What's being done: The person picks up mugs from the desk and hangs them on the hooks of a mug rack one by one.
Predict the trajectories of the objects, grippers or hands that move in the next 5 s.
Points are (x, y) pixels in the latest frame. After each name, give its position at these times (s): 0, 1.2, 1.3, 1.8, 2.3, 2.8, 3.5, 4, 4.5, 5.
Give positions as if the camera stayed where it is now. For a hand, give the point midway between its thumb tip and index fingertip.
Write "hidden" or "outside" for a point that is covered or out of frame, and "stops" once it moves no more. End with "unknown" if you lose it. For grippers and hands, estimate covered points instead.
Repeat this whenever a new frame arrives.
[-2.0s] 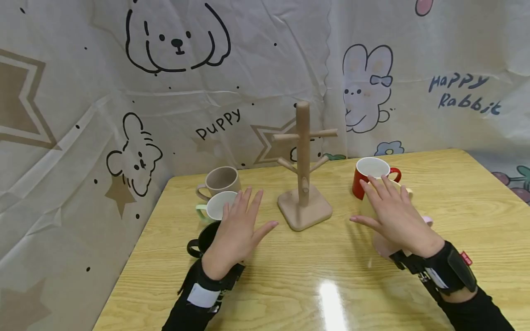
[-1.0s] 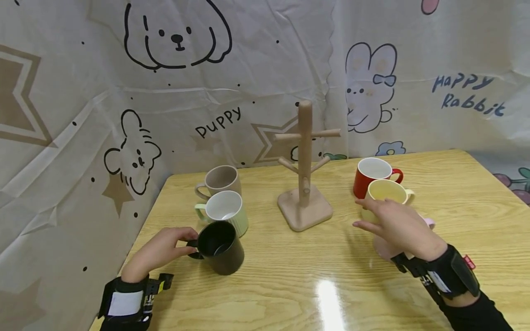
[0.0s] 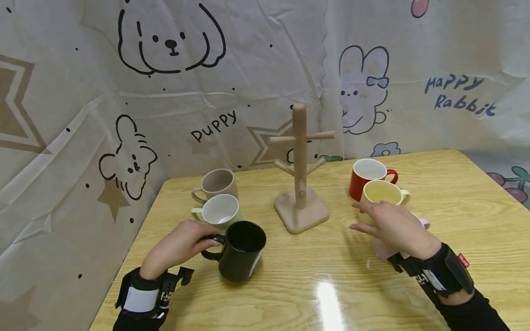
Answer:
black mug: (241, 251) (316, 237) (316, 237) (317, 244) (315, 244) (323, 218) (314, 212) (305, 209) stops
left hand: (218, 239) (282, 228) (282, 227) (284, 233) (281, 226) (268, 222) (270, 225) stops
right hand: (343, 214) (342, 210) (337, 207) (308, 224) (305, 228) (319, 209) (316, 204) (309, 206) (310, 206) (317, 203)

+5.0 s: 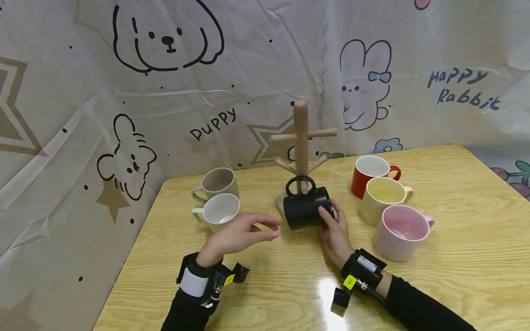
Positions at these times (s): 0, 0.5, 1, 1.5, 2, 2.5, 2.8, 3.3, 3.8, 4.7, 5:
black mug: (307, 208) (308, 208) (308, 208) (308, 208) (309, 209) (291, 199) (283, 192) (278, 187) stops
left hand: (274, 227) (274, 226) (273, 227) (276, 236) (276, 237) (276, 237) (276, 237) (275, 237) (275, 236) (200, 199) (191, 200)
right hand: (319, 201) (342, 182) (336, 132) (286, 115) (290, 124) (294, 118) (294, 118) (293, 118) (288, 116) (373, 168) (375, 169)

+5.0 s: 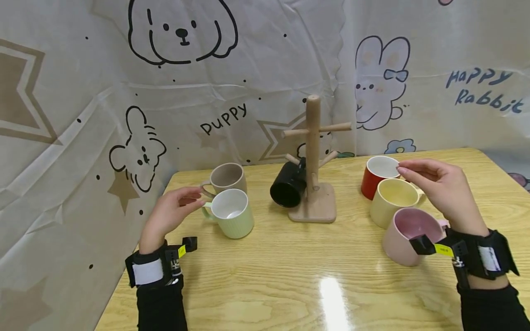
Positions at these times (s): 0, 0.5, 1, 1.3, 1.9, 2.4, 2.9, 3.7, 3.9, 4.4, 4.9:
light green ribbed mug: (232, 213) (232, 213) (232, 213) (232, 214) (233, 214) (243, 215) (247, 215) (249, 220) (253, 220) (289, 215) (331, 235)
left hand: (201, 195) (201, 200) (206, 204) (208, 205) (206, 203) (215, 210) (222, 212) (223, 213) (226, 213) (255, 207) (292, 221)
right hand: (389, 170) (390, 172) (387, 174) (384, 177) (380, 180) (379, 181) (375, 183) stops

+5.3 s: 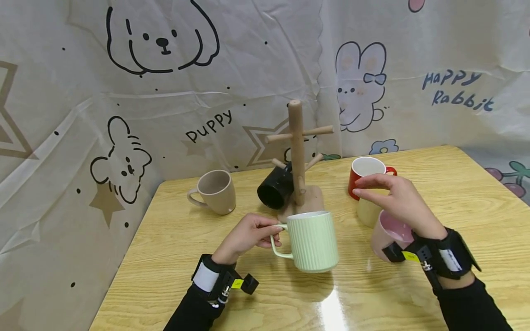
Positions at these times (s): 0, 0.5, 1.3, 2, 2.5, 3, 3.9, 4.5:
light green ribbed mug: (312, 242) (310, 242) (316, 224) (318, 214) (313, 211) (308, 211) stops
left hand: (277, 228) (275, 227) (247, 210) (241, 213) stops
right hand: (345, 187) (304, 217) (311, 213) (316, 205) (312, 202) (308, 203) (322, 197) (310, 98)

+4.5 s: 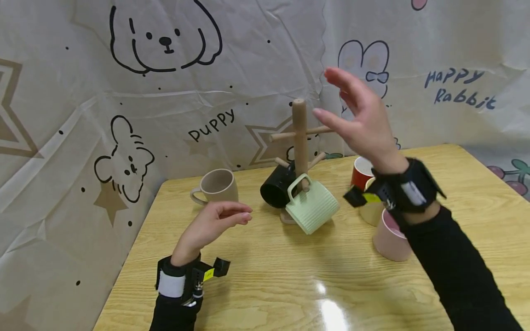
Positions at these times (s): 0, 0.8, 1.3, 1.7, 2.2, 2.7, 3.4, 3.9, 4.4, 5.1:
black mug: (277, 187) (277, 187) (278, 181) (290, 174) (318, 181) (317, 188) (321, 183) stops
light green ribbed mug: (311, 207) (311, 207) (303, 210) (294, 211) (281, 201) (272, 193) stops
left hand: (244, 212) (247, 215) (247, 215) (248, 216) (248, 217) (246, 217) (237, 214) (232, 212) (198, 189) (195, 194)
right hand: (315, 97) (288, 125) (289, 124) (292, 127) (292, 127) (283, 124) (331, 116) (412, 152) (404, 160) (382, 172)

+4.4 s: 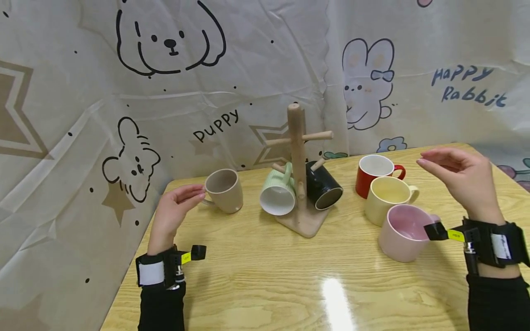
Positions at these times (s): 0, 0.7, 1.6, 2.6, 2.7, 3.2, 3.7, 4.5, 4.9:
taupe mug: (224, 190) (225, 190) (228, 207) (320, 217) (322, 223) (331, 236) (330, 236) (331, 222) (325, 219)
left hand: (202, 189) (200, 194) (199, 204) (278, 209) (281, 212) (290, 220) (290, 221) (252, 195) (253, 198)
right hand: (409, 159) (387, 172) (392, 167) (380, 171) (378, 173) (361, 180) (322, 215) (325, 211) (321, 208)

